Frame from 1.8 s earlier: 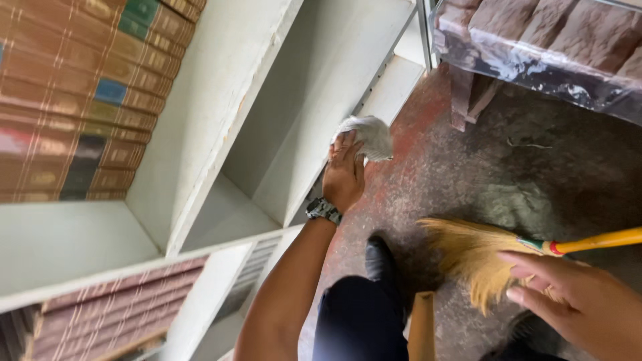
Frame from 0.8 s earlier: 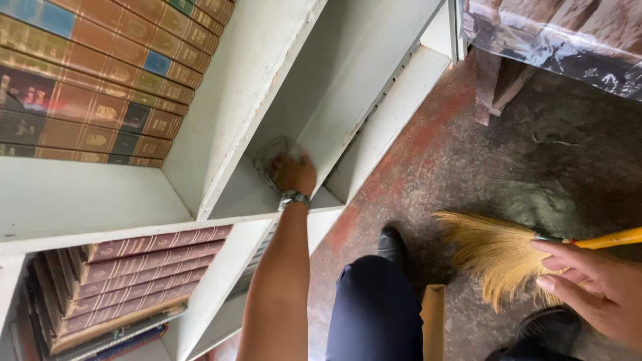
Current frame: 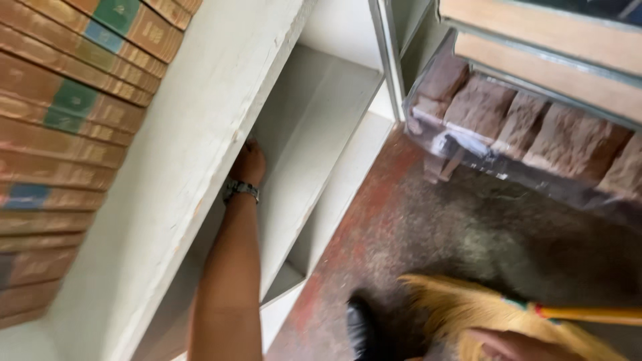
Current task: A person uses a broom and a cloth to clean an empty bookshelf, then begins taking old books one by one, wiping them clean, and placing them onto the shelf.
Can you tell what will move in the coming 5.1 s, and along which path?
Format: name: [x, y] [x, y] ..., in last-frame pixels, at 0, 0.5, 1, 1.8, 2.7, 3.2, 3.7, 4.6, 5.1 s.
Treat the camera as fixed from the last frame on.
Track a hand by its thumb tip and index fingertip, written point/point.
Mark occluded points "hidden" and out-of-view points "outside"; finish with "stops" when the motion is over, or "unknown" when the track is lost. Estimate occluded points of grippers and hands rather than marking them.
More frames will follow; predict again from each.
grey striped cloth: hidden hidden hidden [345, 99] [289, 218] [284, 285] [539, 346] [477, 310] [484, 316]
left hand: [248, 144]/[245, 146] [264, 97]/[267, 103] [305, 84]/[301, 92] [367, 127]/[367, 101] [310, 238]/[318, 220] [276, 282]/[283, 272] outside/[539, 346] outside outside
right hand: outside/[466, 334] [482, 348]/[473, 313] [467, 351]/[456, 327] [486, 349]/[473, 318] [522, 359]/[506, 323] outside/[545, 339] outside/[551, 339] [533, 350]/[521, 327] [549, 348]/[546, 347]

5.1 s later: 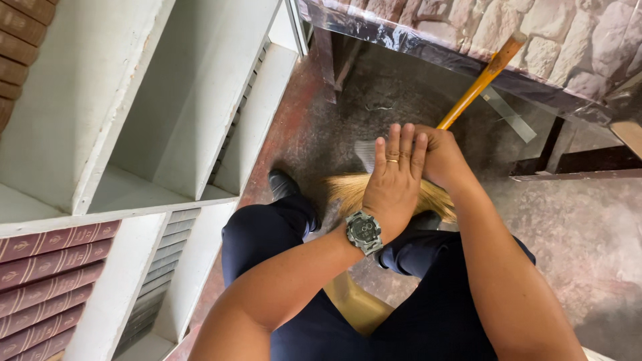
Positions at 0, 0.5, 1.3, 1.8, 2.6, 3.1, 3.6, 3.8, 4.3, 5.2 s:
grey striped cloth: [368, 155] [361, 153] [375, 159] [433, 129] [588, 5] stops
dark blue hardcover book: outside outside outside outside outside outside outside outside outside [353, 129]
left hand: [413, 178]/[424, 140] [422, 167]/[442, 135] [439, 169]/[473, 145] [396, 133]/[406, 132] [413, 153]/[414, 139] [418, 170]/[420, 150] [423, 179]/[425, 161] [425, 181]/[427, 164] [424, 180]/[426, 164] [422, 247]/[382, 167]
right hand: [402, 158]/[400, 156] [398, 147]/[398, 141] [424, 143]/[429, 148] [450, 135]/[449, 115] [478, 128]/[489, 105] outside outside outside outside [348, 185]/[386, 163]

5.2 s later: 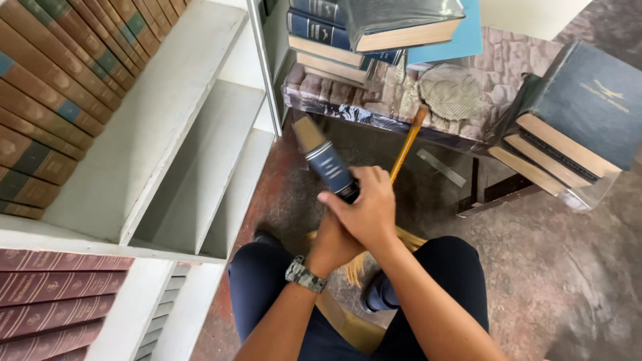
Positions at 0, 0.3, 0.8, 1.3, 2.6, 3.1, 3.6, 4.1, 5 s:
grey striped cloth: [450, 92] [450, 92] [442, 82] [339, 174] [435, 139] [395, 140] [417, 170] [361, 154] [387, 163]
dark blue hardcover book: [326, 162] [337, 178] [340, 180] [337, 174] [359, 187] [364, 202] [369, 199] [346, 194] [323, 179]
left hand: [387, 240]/[349, 192] [353, 224]/[343, 206] [345, 222]/[343, 212] [352, 225]/[354, 212] [349, 254]/[350, 224] [351, 261]/[352, 237] [355, 256]/[356, 231] [333, 192]/[332, 206] [300, 184]/[313, 183]
right hand: [327, 200]/[351, 180] [311, 204]/[322, 183] [439, 98]/[451, 76] [372, 186]/[366, 176] [456, 150]/[449, 138] [403, 153]/[406, 144] [424, 163]/[424, 156] [356, 181]/[364, 156] [386, 184]/[384, 169]

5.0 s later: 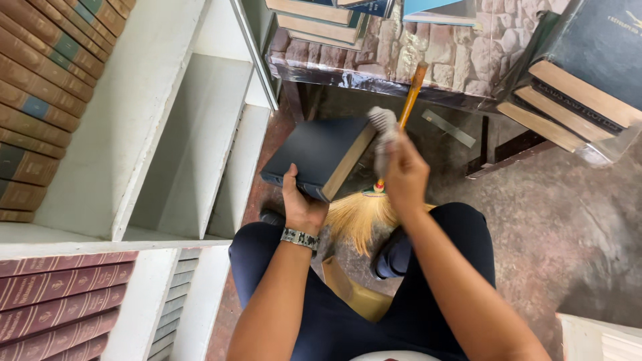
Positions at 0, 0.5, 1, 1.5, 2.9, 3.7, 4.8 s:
grey striped cloth: [384, 135] [377, 126] [378, 121] [385, 173] [413, 82] [377, 136] [335, 160]
dark blue hardcover book: [319, 157] [310, 156] [338, 158] [305, 155] [329, 169] [309, 150] [312, 171]
left hand: [294, 165]/[309, 162] [294, 165]/[303, 163] [320, 186]/[321, 176] [299, 169]/[298, 163] [306, 172]/[306, 172] [281, 161]/[283, 167] [328, 167]/[317, 179]
right hand: [384, 158]/[382, 142] [381, 139]/[376, 127] [388, 123]/[378, 103] [382, 174]/[380, 160] [409, 89]/[413, 93] [389, 159]/[378, 143] [336, 206]/[335, 168]

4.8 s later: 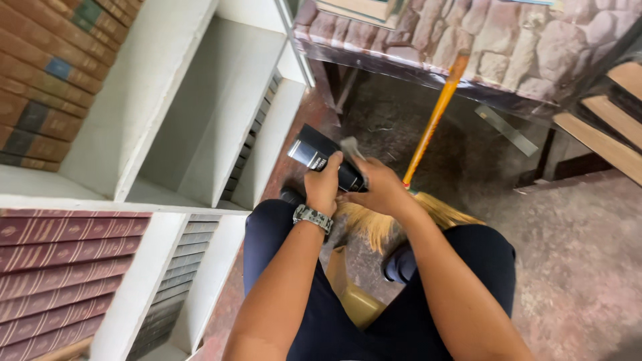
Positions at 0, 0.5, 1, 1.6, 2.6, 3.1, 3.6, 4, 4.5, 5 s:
grey striped cloth: [352, 152] [373, 170] [358, 169] [353, 173] [359, 167] [355, 174] [355, 175] [355, 174] [353, 175] [348, 171]
dark blue hardcover book: [327, 160] [316, 167] [299, 142] [288, 122] [287, 129] [284, 121] [277, 125] [254, 134] [246, 138] [253, 124]
left hand: [343, 158]/[333, 169] [318, 156]/[309, 168] [320, 157]/[305, 154] [304, 139]/[285, 137] [307, 144]/[298, 145] [307, 141]/[295, 142] [297, 136]/[285, 139] [268, 145]/[257, 146] [255, 140]/[252, 145] [263, 131]/[255, 134]
right hand: [344, 202]/[352, 161] [377, 167]/[378, 162] [361, 179]/[361, 172] [356, 182]/[357, 173] [358, 185]/[361, 170] [355, 190]/[357, 177] [355, 191]/[356, 179] [353, 191]/[354, 179] [351, 191]/[353, 179] [347, 190]/[348, 178]

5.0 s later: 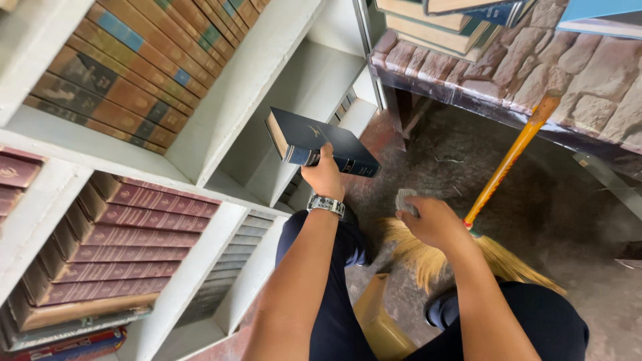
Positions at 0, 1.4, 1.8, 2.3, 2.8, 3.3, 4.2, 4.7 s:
grey striped cloth: [406, 202] [417, 235] [416, 240] [416, 237] [416, 231] [413, 224] [424, 222] hidden
dark blue hardcover book: [322, 142] [345, 33] [347, 30] [332, 49] [319, 62] [318, 60] [305, 61] [305, 61]
plastic-covered dark encyclopedia: [466, 5] [466, 5] [466, 5] [466, 5] [466, 5] [466, 5] outside outside
left hand: [330, 151]/[322, 152] [348, 39]/[318, 27] [358, 9]/[318, 14] [337, 42]/[325, 51] [324, 55]/[293, 66] [328, 69]/[297, 73] outside/[493, 8] [547, 10]/[500, 17]
right hand: [402, 220]/[406, 208] [408, 263]/[413, 246] [407, 267]/[414, 250] [406, 263]/[413, 249] [405, 255]/[414, 247] [402, 245]/[412, 244] [422, 230]/[425, 231] [459, 259]/[488, 276]

